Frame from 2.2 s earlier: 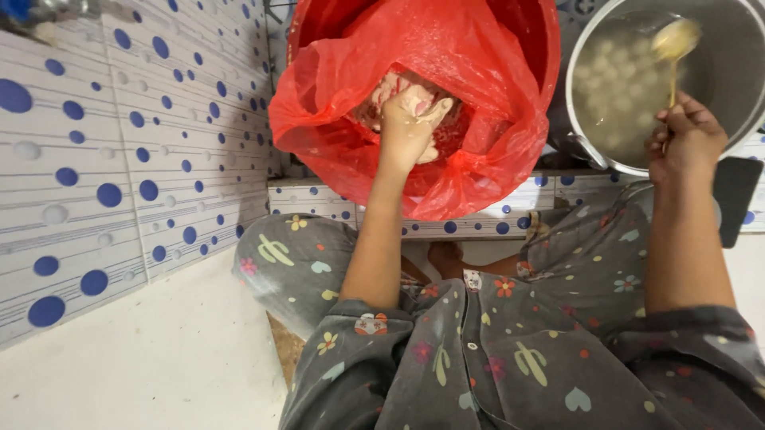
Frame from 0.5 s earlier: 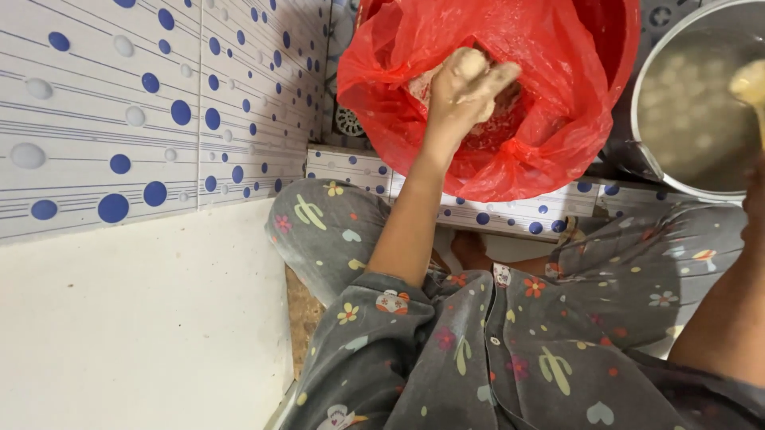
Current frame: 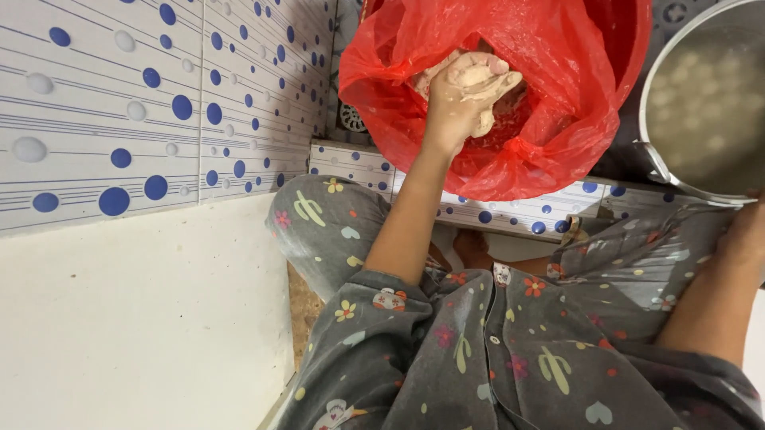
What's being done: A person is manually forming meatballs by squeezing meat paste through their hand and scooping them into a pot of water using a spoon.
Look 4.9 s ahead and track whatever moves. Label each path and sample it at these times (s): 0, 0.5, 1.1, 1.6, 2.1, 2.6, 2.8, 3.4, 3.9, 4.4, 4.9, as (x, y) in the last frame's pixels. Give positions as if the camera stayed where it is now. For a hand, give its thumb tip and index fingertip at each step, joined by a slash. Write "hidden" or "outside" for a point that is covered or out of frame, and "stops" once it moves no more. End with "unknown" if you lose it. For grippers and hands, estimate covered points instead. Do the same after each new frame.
gold metal spoon: hidden outside outside outside outside outside outside outside (618, 41) (564, 65) (541, 84)
handful of pale meat paste: (480, 96) (489, 90) (491, 102) (493, 90) (494, 100) (498, 102) (496, 102) (504, 95) (505, 98) (507, 103) (501, 110)
pale round meatball: hidden hidden (484, 72) (492, 73) (489, 66) (497, 78) (490, 74) (507, 78) (509, 79) (511, 80) (499, 78)
left hand: (506, 86)/(500, 67) (514, 66)/(498, 80) (523, 86)/(512, 89) (531, 87)/(523, 65) (530, 88)/(524, 72) (534, 92)/(519, 78) (529, 87)/(530, 83) (550, 96)/(536, 70) (534, 64)/(530, 80) (544, 97)/(537, 80) (538, 93)/(534, 76)

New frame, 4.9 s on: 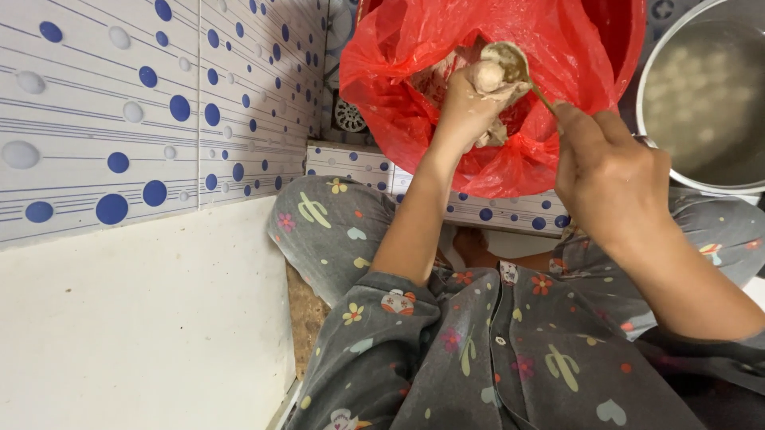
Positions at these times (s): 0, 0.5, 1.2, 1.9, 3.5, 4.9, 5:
gold metal spoon: (530, 81) (560, 95) (709, 100) (520, 137) (750, 112) (761, 128) (760, 128)
handful of pale meat paste: (490, 107) (489, 94) (485, 97) (495, 111) (476, 81) (493, 95) (494, 85)
pale round meatball: (488, 76) (535, 79) hidden hidden hidden hidden hidden
left hand: (526, 91)/(522, 74) (485, 93)/(490, 98) (501, 93)/(483, 103) (512, 61)/(506, 57) (508, 81)/(499, 66) (521, 55)/(514, 89) (531, 84)/(526, 74)
right hand: (579, 133)/(563, 109) (602, 128)/(593, 126) (722, 127)/(715, 118) (563, 158)/(550, 151) (733, 172)/(733, 171) (755, 170)/(749, 155) (754, 170)/(747, 155)

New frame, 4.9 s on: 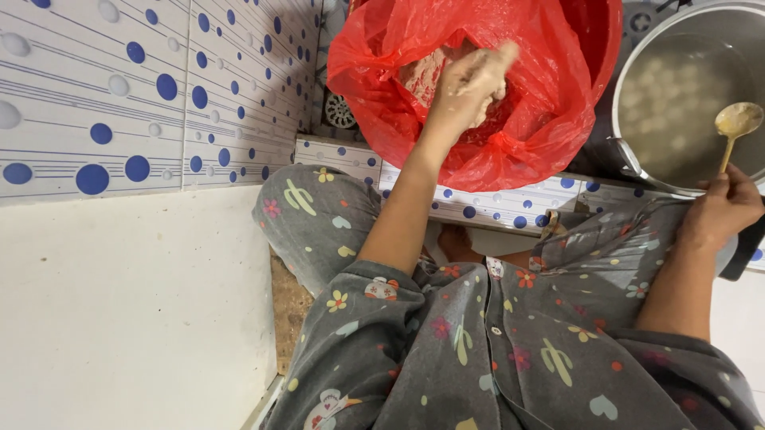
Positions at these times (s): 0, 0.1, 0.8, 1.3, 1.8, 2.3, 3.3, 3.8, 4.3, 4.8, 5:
gold metal spoon: (733, 135) (732, 136) (732, 136) (730, 137) (722, 119) (567, 69) (558, 98) (677, 125) (594, 108) (539, 121) (520, 115)
handful of pale meat paste: (480, 88) (481, 80) (482, 85) (483, 87) (487, 93) (488, 104) (474, 96) (474, 102) (483, 115) (501, 94) (481, 85)
pale round meatball: hidden hidden hidden (484, 71) (488, 76) (491, 80) (537, 81) (657, 126) hidden hidden hidden
left hand: (508, 50)/(501, 84) (517, 80)/(512, 70) (505, 55)/(498, 82) (521, 86)/(506, 82) (517, 66)/(512, 82) (527, 99)/(510, 89) (468, 96)/(474, 102) (484, 100)/(467, 105) (497, 95)/(492, 82) (529, 98)/(529, 82) (489, 65)/(488, 62)
right hand: (727, 175)/(722, 161) (726, 175)/(720, 161) (724, 177)/(718, 161) (725, 175)/(720, 161) (712, 167)/(710, 151) (608, 126)/(596, 107) (597, 129)/(592, 121) (684, 149)/(684, 138) (624, 140)/(618, 141) (571, 134)/(559, 127) (578, 137)/(555, 129)

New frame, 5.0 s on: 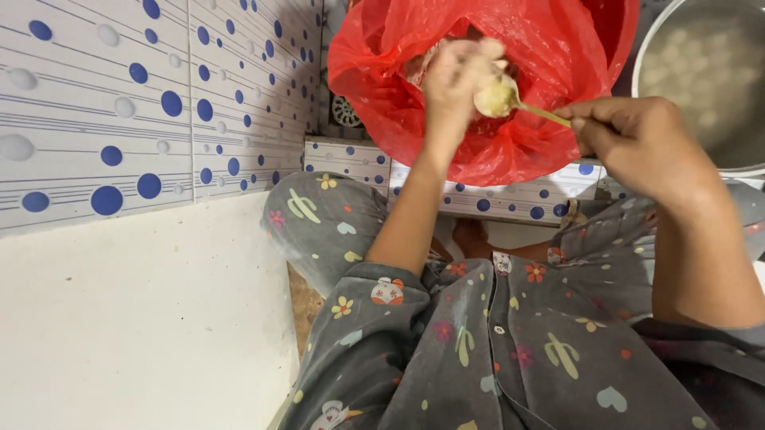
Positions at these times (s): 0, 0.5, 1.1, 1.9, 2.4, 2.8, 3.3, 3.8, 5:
gold metal spoon: (520, 105) (745, 71) (749, 104) (743, 111) (743, 110) (743, 110) (741, 111) (741, 111) (503, 76)
handful of pale meat paste: (478, 76) (451, 82) (433, 89) (453, 95) (459, 103) (465, 98) (460, 101) (463, 108) (463, 112)
pale round meatball: hidden (449, 69) hidden hidden (458, 88) (457, 90) (457, 92) stops
left hand: (485, 55)/(485, 51) (486, 73)/(470, 71) (460, 72)/(445, 59) (483, 100)/(470, 83) (483, 101)/(477, 87) (499, 107)/(478, 89) (491, 93)/(478, 100) (499, 110)/(484, 95) (497, 106)/(487, 110)
right hand: (581, 124)/(557, 116) (760, 122)/(735, 149) (740, 157)/(736, 133) (740, 155)/(737, 137) (736, 158)/(732, 137) (740, 154)/(736, 136) (737, 156)/(733, 135) (738, 156)/(732, 136) (575, 136)/(542, 112)

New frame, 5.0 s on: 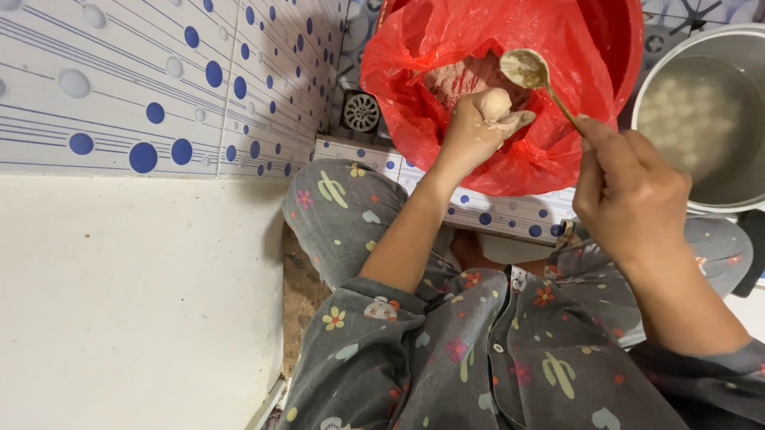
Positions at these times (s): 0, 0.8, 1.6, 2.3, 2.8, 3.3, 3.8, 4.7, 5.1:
gold metal spoon: (546, 86) (558, 125) (693, 135) (500, 145) (494, 158) (494, 146) (483, 153) (696, 108) (744, 148)
handful of pale meat paste: (493, 121) (497, 123) (497, 124) (473, 133) (471, 132) (485, 113) (480, 112) (480, 118) (488, 116)
pale round meatball: (494, 104) (538, 109) hidden hidden hidden hidden hidden hidden hidden
left hand: (526, 118)/(517, 121) (490, 121)/(495, 124) (499, 120)/(488, 131) (487, 96)/(470, 89) (478, 96)/(444, 85) (481, 86)/(495, 91) (462, 89)/(483, 85) (515, 110)/(504, 105) (513, 127)/(486, 128)
right hand: (608, 148)/(581, 123) (601, 160)/(592, 151) (707, 167)/(696, 155) (534, 184)/(520, 173) (518, 207)/(512, 185) (533, 195)/(519, 175) (538, 206)/(516, 182) (703, 165)/(707, 146) (739, 195)/(735, 174)

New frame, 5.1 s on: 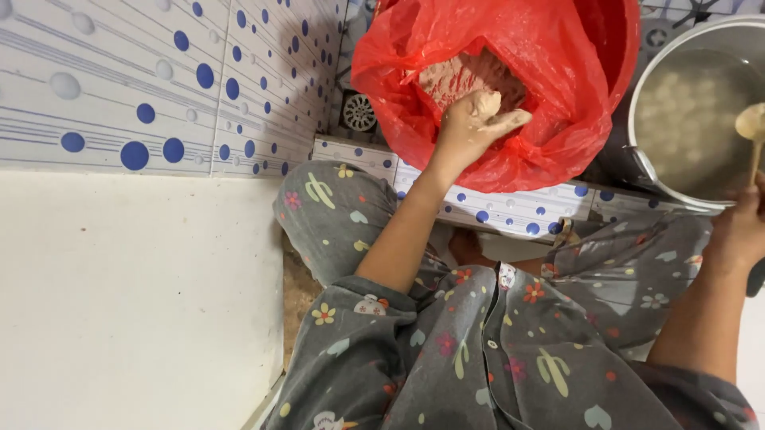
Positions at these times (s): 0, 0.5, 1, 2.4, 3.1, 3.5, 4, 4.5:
gold metal spoon: (757, 140) (753, 154) (755, 153) (756, 154) (757, 153) (745, 142) (553, 99) (516, 111)
handful of pale meat paste: (485, 110) (484, 116) (484, 113) (481, 123) stops
left hand: (512, 121)/(484, 122) (514, 126)/(507, 109) (502, 97)/(506, 112) (513, 118)/(472, 126) (521, 126)/(511, 108) (519, 126)/(497, 93) (520, 132)/(506, 111) (510, 120)/(507, 111)
right hand: (752, 189)/(747, 168) (741, 199)/(737, 191) (742, 196)/(749, 183) (744, 195)/(743, 178) (747, 195)/(748, 178) (724, 190)/(733, 178) (606, 152)/(588, 136) (564, 165)/(544, 139)

